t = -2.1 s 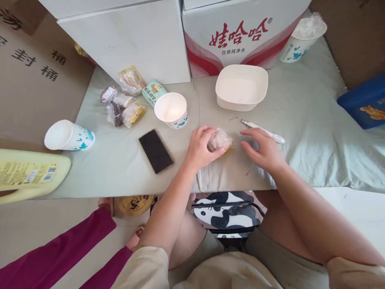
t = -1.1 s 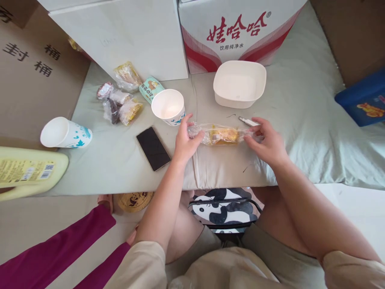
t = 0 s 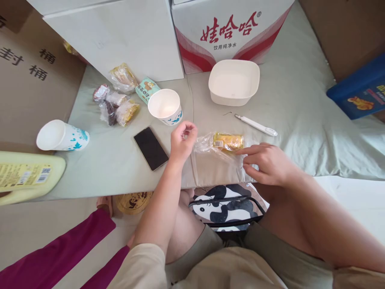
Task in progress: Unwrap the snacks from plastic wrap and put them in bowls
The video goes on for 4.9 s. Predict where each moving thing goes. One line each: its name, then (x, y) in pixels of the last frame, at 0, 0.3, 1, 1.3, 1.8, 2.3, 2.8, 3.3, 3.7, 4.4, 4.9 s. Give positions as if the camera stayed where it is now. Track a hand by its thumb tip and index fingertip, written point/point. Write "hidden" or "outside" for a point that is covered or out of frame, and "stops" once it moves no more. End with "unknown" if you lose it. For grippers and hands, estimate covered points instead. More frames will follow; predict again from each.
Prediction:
yellow snack packet: (228, 142) (231, 144) (222, 144) (221, 144) (243, 135) (228, 83) stops
clear plastic wrap sheet: (219, 144) (223, 154) (219, 148) (222, 151) (220, 147) (223, 150) (222, 153) (230, 136) (230, 133) (232, 140) (233, 142)
left hand: (198, 131)/(199, 131) (216, 142)/(216, 145) (200, 129)/(202, 133) (200, 129)/(201, 134) (203, 128)/(203, 135) (202, 129)/(204, 135) (206, 133)/(210, 132) (198, 122)/(195, 126) (181, 115)/(187, 126) (193, 125)/(187, 118) (196, 131)/(193, 133)

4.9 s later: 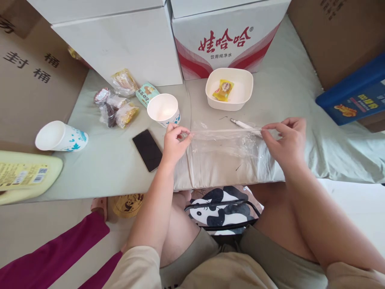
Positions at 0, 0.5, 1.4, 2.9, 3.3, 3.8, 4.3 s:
clear plastic wrap sheet: (227, 144) (228, 144) (225, 156) (216, 148) (216, 141) (222, 134) (224, 136)
left hand: (193, 134)/(189, 136) (187, 124)/(184, 132) (176, 122)/(201, 124) (206, 142)/(199, 123) (205, 135)/(207, 134) (203, 137)/(201, 133) (203, 138)/(197, 130)
right hand: (263, 130)/(262, 130) (268, 126)/(265, 127) (225, 146)/(231, 151) (228, 144)/(232, 127) (226, 140)/(228, 141) (236, 133)/(236, 133) (234, 138)/(242, 126)

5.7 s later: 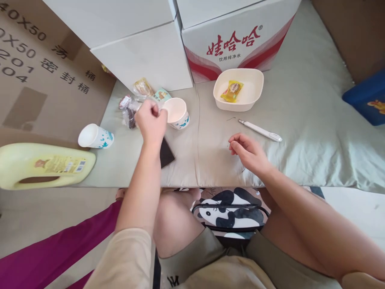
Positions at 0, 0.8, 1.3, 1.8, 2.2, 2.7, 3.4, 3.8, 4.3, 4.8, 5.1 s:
green snack packet: (161, 96) (163, 96) (155, 87) (208, 122) (225, 140) (220, 132) (230, 144) (226, 144) (204, 129) (198, 124) (219, 138)
clear plastic wrap sheet: hidden (161, 98) (160, 90) (210, 120) (230, 137) (223, 134) (229, 146) (227, 144) (207, 129) (202, 124) (222, 138)
white craft knife: (261, 131) (261, 131) (261, 131) (261, 131) (261, 131) (261, 131) (261, 131) (261, 131) (254, 125) (239, 138) (253, 130)
left hand: (162, 115)/(160, 116) (164, 107)/(165, 96) (154, 89)/(149, 87) (194, 127)/(190, 126) (210, 144)/(208, 131) (211, 140)/(215, 134) (225, 149)/(225, 151) (224, 146)/(215, 131) (205, 132)/(190, 131) (201, 129)/(186, 132) (219, 144)/(205, 139)
right hand: (231, 144)/(229, 144) (233, 142)/(231, 146) (232, 141)/(230, 145) (237, 139)/(235, 129) (234, 144)/(237, 127) (231, 144)/(231, 142) (230, 144)/(233, 132) (231, 141)/(238, 136) (255, 132)/(252, 130) (241, 139)/(237, 140) (258, 132)/(256, 129)

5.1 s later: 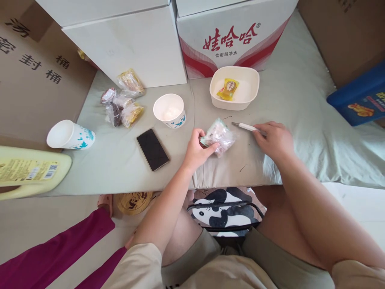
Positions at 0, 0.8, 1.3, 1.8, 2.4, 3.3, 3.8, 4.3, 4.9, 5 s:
green snack packet: (218, 137) (215, 144) (221, 150) (220, 150) (216, 150) (244, 137) (245, 82) (246, 87) (248, 93) (248, 93)
clear plastic wrap sheet: (221, 137) (223, 145) (224, 149) (223, 149) (209, 141) (214, 149) (214, 144) (213, 144) (217, 148) (219, 148)
left hand: (218, 143)/(202, 138) (191, 137)/(191, 127) (204, 142)/(203, 146) (210, 149)/(209, 147) (197, 134)/(193, 136) (194, 133)/(192, 134) (197, 131)/(196, 134) (199, 132)/(197, 135) (200, 132)/(199, 134) (198, 130)/(197, 128)
right hand: (255, 131)/(252, 128) (264, 133)/(257, 129) (252, 132)/(249, 133) (239, 145)/(236, 145) (233, 155)/(230, 158) (236, 149)/(241, 137) (245, 74)/(256, 81) unknown

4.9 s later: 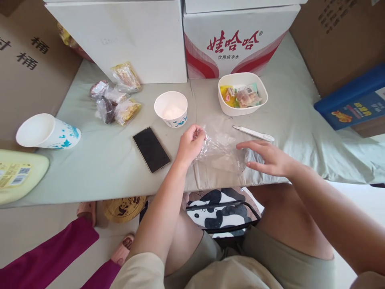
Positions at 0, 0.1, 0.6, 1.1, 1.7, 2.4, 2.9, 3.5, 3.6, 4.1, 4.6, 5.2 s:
clear plastic wrap sheet: (221, 148) (223, 148) (232, 143) (226, 147) (234, 147) (234, 143) (230, 146) (232, 163) (234, 164) (228, 165) (222, 148) (228, 148)
left hand: (205, 131)/(204, 134) (203, 130)/(201, 128) (210, 146)/(206, 147) (204, 157)/(193, 161) (202, 144)/(197, 143) (202, 140)/(200, 131) (202, 144)/(200, 131) (211, 149)/(208, 134) (212, 150)/(210, 135) (208, 137)/(199, 124) (216, 140)/(217, 139) (207, 142)/(207, 145)
right hand: (245, 163)/(236, 150) (252, 166)/(242, 153) (262, 150)/(261, 152) (260, 157)/(259, 162) (271, 137)/(266, 143) (272, 136)/(268, 138) (262, 142)/(264, 134) (260, 164)/(256, 143) (253, 160)/(250, 138) (229, 157)/(233, 158) (232, 144)/(234, 143) (241, 142)/(241, 143)

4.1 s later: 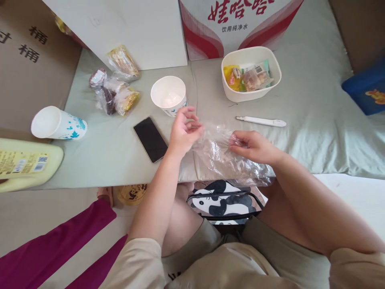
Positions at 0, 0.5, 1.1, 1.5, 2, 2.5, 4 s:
clear plastic wrap sheet: (227, 156) (222, 137) (228, 138) (222, 145) (224, 133) (227, 129) (227, 134)
left hand: (206, 126)/(198, 111) (216, 129)/(217, 127) (206, 132)/(205, 134) (203, 120)/(211, 135) (215, 129)/(204, 117) (214, 133)/(219, 127) (223, 129)/(225, 137)
right hand: (229, 148)/(234, 149) (233, 133)/(236, 132) (243, 131)/(243, 132) (235, 130)/(237, 134) (235, 132)/(246, 108) (233, 130)/(233, 130) (232, 130)/(240, 123)

